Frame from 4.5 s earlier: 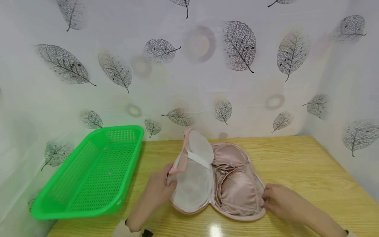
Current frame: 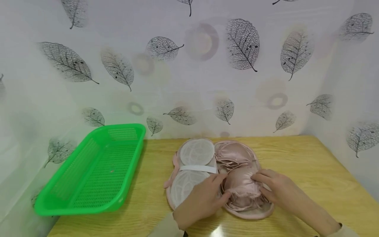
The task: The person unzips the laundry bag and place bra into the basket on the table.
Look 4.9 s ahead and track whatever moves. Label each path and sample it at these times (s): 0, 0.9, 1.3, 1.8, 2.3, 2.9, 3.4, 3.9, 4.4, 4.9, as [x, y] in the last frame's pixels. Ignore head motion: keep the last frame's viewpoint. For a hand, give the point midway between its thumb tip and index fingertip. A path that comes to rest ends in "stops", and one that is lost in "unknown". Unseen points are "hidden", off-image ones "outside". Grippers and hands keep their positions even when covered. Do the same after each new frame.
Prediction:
left hand: [228, 184] [182, 189] [185, 192] [139, 186] [125, 189] stops
right hand: [255, 185] [247, 172] [246, 165] [245, 165] [247, 164] [249, 156] [245, 162] [240, 165] [245, 172] [246, 164]

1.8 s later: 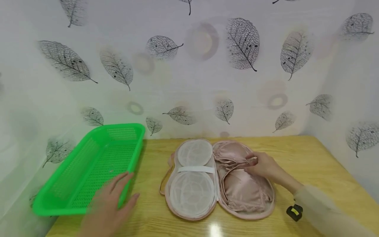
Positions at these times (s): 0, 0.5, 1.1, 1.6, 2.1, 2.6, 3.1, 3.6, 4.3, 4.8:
pink satin bra with lace trim: [240, 177] [240, 177] [241, 177] [241, 177] [241, 178] [242, 178] [242, 177] [243, 177] [245, 174] [242, 156]
left hand: [138, 186] [124, 189] [126, 189] [126, 188] [126, 188] [126, 188] [126, 188] [126, 189] [124, 189] [121, 193]
right hand: [245, 165] [246, 163] [249, 156] [244, 161] [240, 165] [244, 172] [246, 163] [247, 160] [250, 160] [243, 138]

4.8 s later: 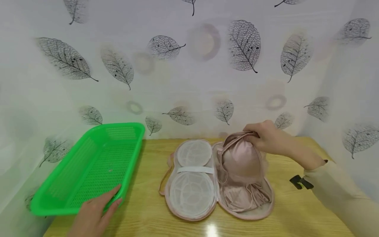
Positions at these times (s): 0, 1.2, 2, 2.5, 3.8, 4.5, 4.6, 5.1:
pink satin bra with lace trim: [242, 157] [198, 118] [142, 117] [119, 116] [115, 153] [118, 158] stops
right hand: [244, 139] [203, 100] [147, 102] [123, 102] [117, 149] [120, 158] [121, 159] [127, 158]

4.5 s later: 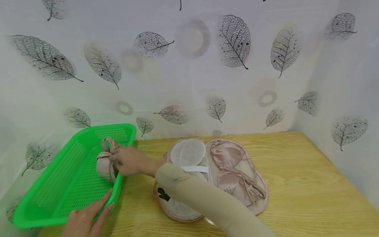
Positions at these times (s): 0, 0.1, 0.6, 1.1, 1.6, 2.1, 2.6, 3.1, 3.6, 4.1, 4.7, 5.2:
pink satin bra with lace trim: [107, 162] [108, 162] [109, 161] [110, 160] [101, 170] [100, 176] stops
pink satin bra with thin straps: [235, 173] [235, 173] [235, 173] [235, 173] [235, 173] [235, 173] [235, 173] [235, 173] [243, 183] [245, 182] [243, 176] [240, 177]
right hand: [109, 161] [111, 162] [117, 161] [122, 152] [107, 166] [135, 159] [188, 151] [226, 162] [229, 171] [226, 163] [229, 158] [229, 161]

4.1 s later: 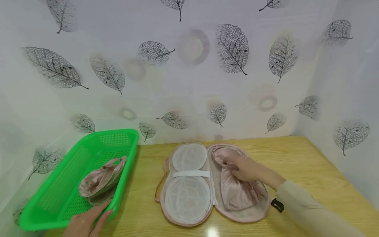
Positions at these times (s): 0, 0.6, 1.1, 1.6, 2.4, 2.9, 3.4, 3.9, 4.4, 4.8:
pink satin bra with thin straps: [236, 180] [233, 174] [232, 176] [232, 176] [232, 176] [231, 178] [230, 179] [230, 175] [228, 165] [227, 161]

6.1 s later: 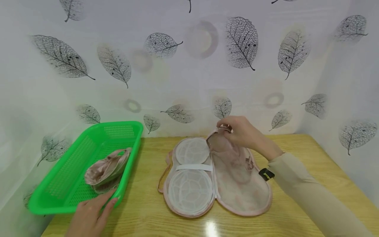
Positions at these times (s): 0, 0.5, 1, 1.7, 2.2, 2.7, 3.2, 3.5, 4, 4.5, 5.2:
pink satin bra with thin straps: [227, 147] [218, 141] [211, 132] [203, 127] [193, 123] [174, 118] [167, 99] [161, 97] [151, 97] [134, 91] [121, 77]
right hand: [221, 129] [213, 120] [206, 112] [199, 107] [190, 105] [177, 98] [178, 79] [173, 75] [165, 77] [149, 77] [133, 65]

